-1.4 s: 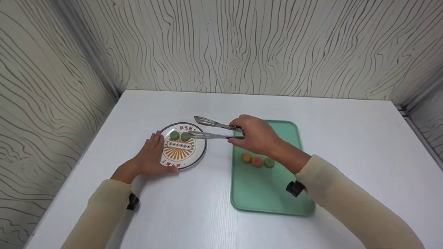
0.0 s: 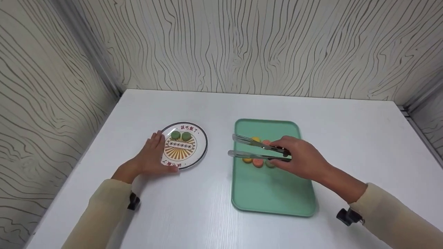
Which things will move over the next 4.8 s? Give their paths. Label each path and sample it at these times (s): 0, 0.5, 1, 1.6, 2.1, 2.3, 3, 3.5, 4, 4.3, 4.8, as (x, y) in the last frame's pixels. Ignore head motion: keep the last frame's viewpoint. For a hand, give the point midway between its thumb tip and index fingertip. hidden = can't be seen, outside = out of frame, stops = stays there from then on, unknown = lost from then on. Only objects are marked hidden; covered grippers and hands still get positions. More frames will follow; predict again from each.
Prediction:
metal tongs: (260, 150) (271, 157) (282, 162) (291, 163) (293, 165) (293, 165) (293, 166) (292, 166) (292, 166) (292, 165) (291, 159)
green macaron: (270, 163) (270, 163) (270, 163) (270, 163) (270, 163) (270, 163) (269, 162) (268, 161) (268, 161) (269, 160) (268, 153)
right hand: (274, 162) (285, 168) (296, 175) (306, 176) (307, 177) (307, 177) (305, 178) (306, 179) (306, 179) (306, 178) (306, 173)

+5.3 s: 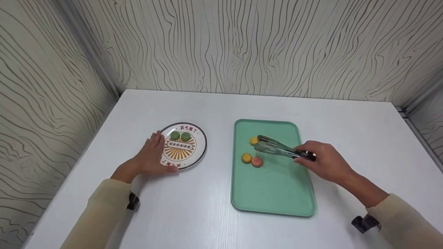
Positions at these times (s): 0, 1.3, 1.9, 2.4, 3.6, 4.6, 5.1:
metal tongs: (284, 149) (253, 131) (234, 130) (226, 129) (212, 135) stops
green macaron: (262, 145) (232, 126) (215, 128) (207, 126) (197, 134) stops
right hand: (299, 163) (268, 142) (250, 143) (242, 142) (229, 146) stops

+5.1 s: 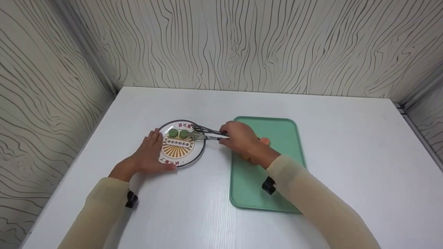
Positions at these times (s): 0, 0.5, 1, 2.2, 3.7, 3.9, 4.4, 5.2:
metal tongs: (209, 133) (212, 132) (217, 132) (236, 135) (279, 143) (282, 143) stops
right hand: (225, 144) (227, 144) (234, 144) (252, 147) (292, 155) (296, 156) stops

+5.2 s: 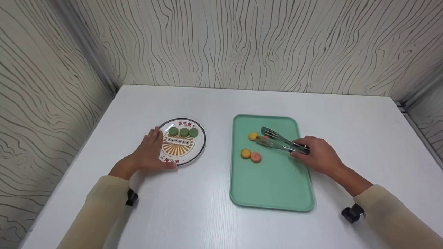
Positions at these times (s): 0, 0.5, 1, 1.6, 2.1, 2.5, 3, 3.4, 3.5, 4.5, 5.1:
metal tongs: (283, 142) (283, 142) (283, 143) (283, 143) (284, 141) (281, 138) (270, 133) (259, 130) (255, 130) (232, 133) (211, 132)
pink macaron: (264, 139) (264, 138) (264, 139) (264, 139) (264, 137) (262, 133) (251, 128) (240, 126) (236, 126) (214, 129) (194, 129)
right hand: (296, 155) (296, 156) (296, 156) (297, 156) (298, 155) (295, 153) (285, 147) (273, 144) (270, 143) (247, 145) (228, 145)

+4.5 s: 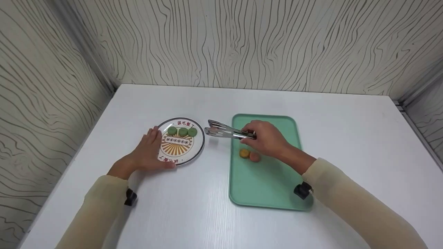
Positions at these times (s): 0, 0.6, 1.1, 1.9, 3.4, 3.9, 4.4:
metal tongs: (230, 132) (210, 132) (200, 132) (184, 137) (187, 143) stops
pink macaron: (213, 129) (193, 128) (183, 129) (170, 136) stops
right hand: (246, 145) (227, 145) (217, 143) (200, 147) (206, 154) stops

